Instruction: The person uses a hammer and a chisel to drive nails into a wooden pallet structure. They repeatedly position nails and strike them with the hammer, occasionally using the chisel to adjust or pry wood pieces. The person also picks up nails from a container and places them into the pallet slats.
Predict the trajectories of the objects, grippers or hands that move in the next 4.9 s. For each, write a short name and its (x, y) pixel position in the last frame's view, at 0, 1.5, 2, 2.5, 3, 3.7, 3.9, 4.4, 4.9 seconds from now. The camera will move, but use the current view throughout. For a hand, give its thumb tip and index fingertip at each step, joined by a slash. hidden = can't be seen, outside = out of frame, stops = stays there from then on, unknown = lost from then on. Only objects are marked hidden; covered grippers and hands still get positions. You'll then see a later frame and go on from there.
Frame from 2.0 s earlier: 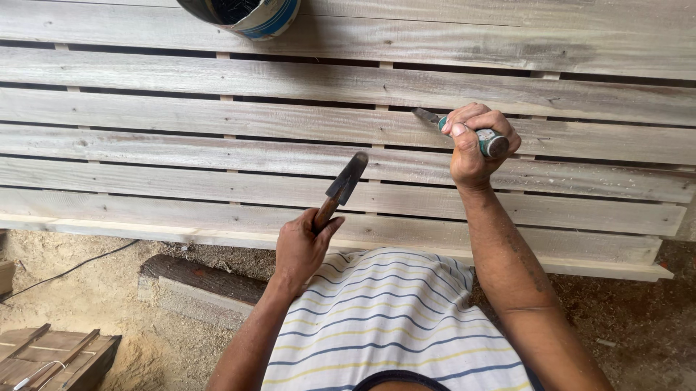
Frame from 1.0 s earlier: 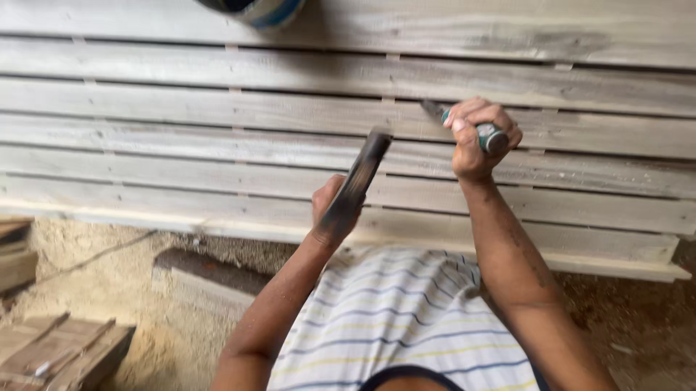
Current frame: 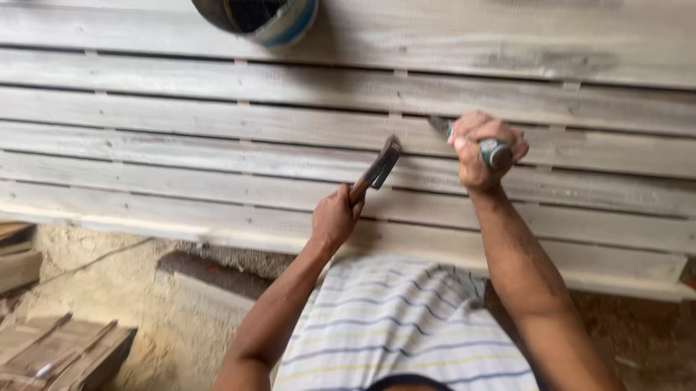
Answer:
claw hammer: (376, 172) (373, 122) (389, 117) (390, 157) (387, 167) (386, 171) (386, 170) (398, 172) (518, 202)
chisel with teal handle: (465, 138) (591, 206) (631, 272) (694, 194) (679, 163) (663, 157) (664, 157) (668, 157) (682, 153)
left hand: (364, 197)/(353, 194) (375, 143)/(363, 141) (388, 157)/(370, 167) (396, 185)/(382, 197) (396, 193)/(381, 208) (395, 197)/(382, 213) (395, 197)/(383, 212) (409, 201)/(401, 216) (514, 224)/(502, 215)
right hand: (463, 135)/(470, 140) (617, 216)/(621, 223) (658, 279)/(660, 284) outside outside (662, 162)/(665, 170) (651, 170)/(654, 177) (652, 173)/(658, 177) (667, 166)/(673, 172)

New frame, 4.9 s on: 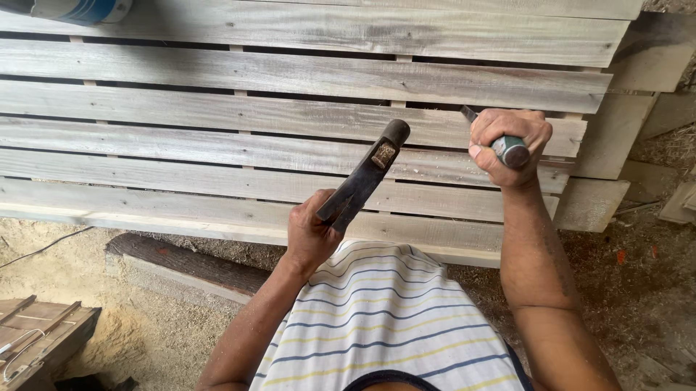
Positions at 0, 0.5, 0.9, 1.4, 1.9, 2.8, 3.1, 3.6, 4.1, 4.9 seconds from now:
claw hammer: (359, 182) (342, 166) (343, 166) (363, 216) (372, 149) (354, 183) (376, 171) (367, 122) (370, 93) (344, 109)
left hand: (353, 204)/(345, 196) (348, 197)/(338, 183) (350, 198)/(344, 198) (359, 213)/(350, 200) (364, 188)/(356, 189) (360, 196)/(348, 195) (355, 192)/(346, 187) (368, 144)/(361, 143) (363, 140)/(356, 147) (339, 144)/(327, 149)
right hand: (477, 145)/(484, 151) (492, 139)/(496, 144) (500, 138)/(501, 143) (496, 137)/(497, 142) (492, 130)/(493, 138) (487, 141)/(490, 147) (488, 141)/(491, 146) (485, 139)/(487, 145) (484, 134)/(488, 142) (471, 134)/(472, 146)

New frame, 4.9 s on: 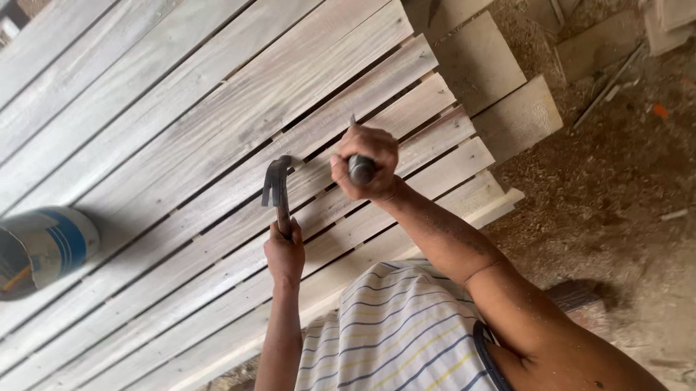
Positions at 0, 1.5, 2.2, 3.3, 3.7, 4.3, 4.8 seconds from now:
claw hammer: (280, 193) (279, 209) (353, 91) (381, 69) (387, 64) (319, 102) (317, 155)
chisel with teal handle: (359, 154) (359, 113) (371, 138) (369, 139) (369, 140) (497, 76) (503, 44)
left hand: (294, 220)/(290, 229) (296, 230)/(295, 245) (344, 129)/(331, 129) (370, 97)/(368, 81) (378, 99)/(350, 100) (319, 136)/(305, 152) (322, 187)/(319, 205)
right hand: (337, 160)/(346, 167) (330, 113)/(344, 117) (350, 155)/(364, 157) (349, 150)/(361, 150) (349, 152)/(361, 153) (531, 54)/(539, 57) outside/(537, 8)

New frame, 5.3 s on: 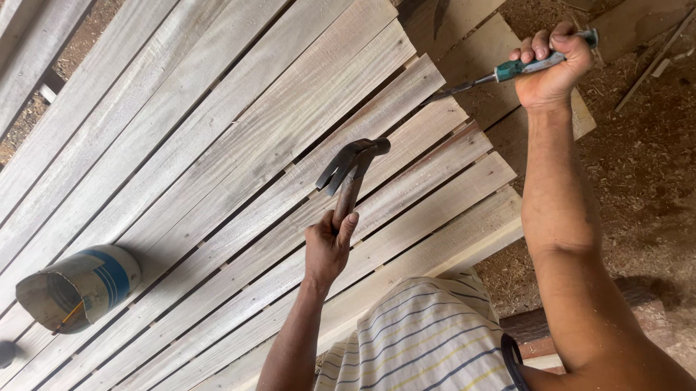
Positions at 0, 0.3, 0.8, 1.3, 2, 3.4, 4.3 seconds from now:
claw hammer: (350, 182) (352, 169) (371, 148) (399, 179) (391, 176) (335, 384) outside
chisel with teal handle: (513, 70) (515, 69) (519, 70) (519, 74) (529, 73) (261, 364) outside
left hand: (357, 215)/(351, 234) (361, 206)/(354, 223) (377, 189)/(364, 206) (416, 203)/(407, 199) (415, 201)/(406, 188) (336, 378)/(335, 377) outside
right hand: (561, 26)/(558, 33) (559, 29)/(560, 36) (557, 34)/(556, 41) (556, 35)/(554, 41) (554, 25)/(554, 32) (274, 323)/(278, 294) (179, 372)/(168, 362)

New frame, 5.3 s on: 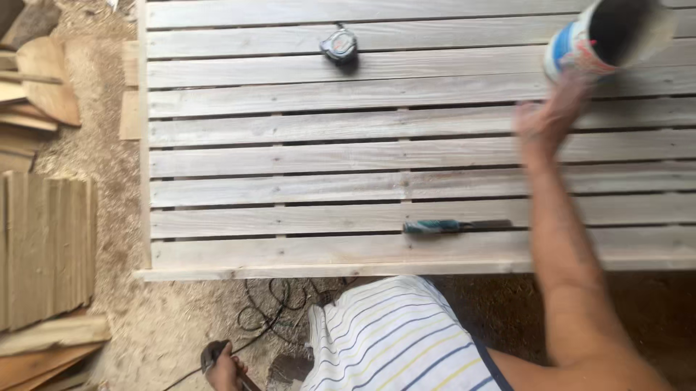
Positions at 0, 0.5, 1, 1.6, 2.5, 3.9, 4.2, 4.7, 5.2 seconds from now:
claw hammer: (221, 358) (244, 361) (143, 345) (75, 322) outside outside outside outside outside
chisel with teal handle: (452, 226) (452, 226) (452, 226) (419, 216) (251, 211) (173, 60) (158, 41) (154, 38) (182, 17)
blue and white nail container: (604, 41) (530, 99) (441, 152) (441, 152) (310, 174) (220, 88) (206, 76) (199, 74) (208, 56)
left hand: (233, 339)/(236, 350) (270, 356)/(268, 370) (180, 338)/(175, 347) (116, 337)/(109, 347) (15, 191)/(12, 198) outside outside outside (423, 2)/(433, 10)
right hand: (526, 107)/(562, 73) (517, 113)/(526, 104) (480, 218)/(510, 216) (440, 230)/(451, 241) (307, 202)/(299, 199) (213, 112)/(214, 108) (198, 91)/(198, 79) (176, 91)/(186, 89) (189, 64)/(195, 61)

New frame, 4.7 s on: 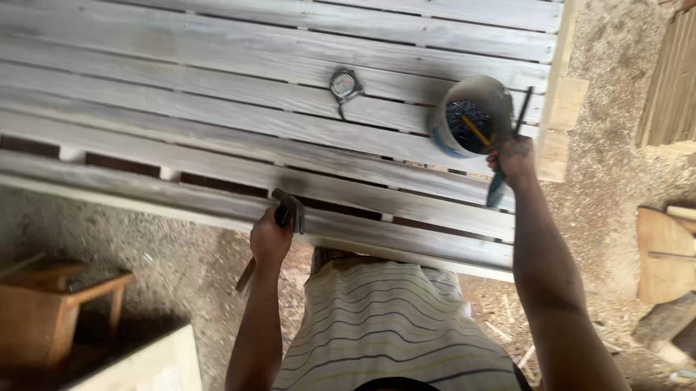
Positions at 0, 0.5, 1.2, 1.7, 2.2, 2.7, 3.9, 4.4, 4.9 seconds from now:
claw hammer: (278, 222) (231, 183) (205, 179) (222, 167) stops
chisel with teal handle: (508, 157) (473, 165) (365, 49) (361, 43) (316, 34) stops
blue and white nail container: (471, 117) (454, 111) (313, 6) stops
tape measure: (345, 85) (345, 85) (345, 85) (356, 100) (283, 48) (287, 49) (276, 30) (270, 7) (270, 7)
handful of nails: hidden hidden hidden hidden hidden hidden (325, 17) (329, 7) (304, 94)
left hand: (292, 218)/(279, 209) (256, 189)/(249, 178) (256, 164)/(245, 159) (367, 120)/(355, 79) (286, 52)/(263, 9) (238, 149)/(228, 143) (276, 34)/outside (239, 42)/(236, 37) (288, 96)/(288, 86)
right hand: (502, 129)/(492, 136) (480, 142)/(476, 153) (383, 26)/(376, 43) (386, 28)/(386, 8) (330, 30)/(326, 18) (342, 41)/(344, 41) outside/(314, 9) outside (308, 79)/(317, 92)

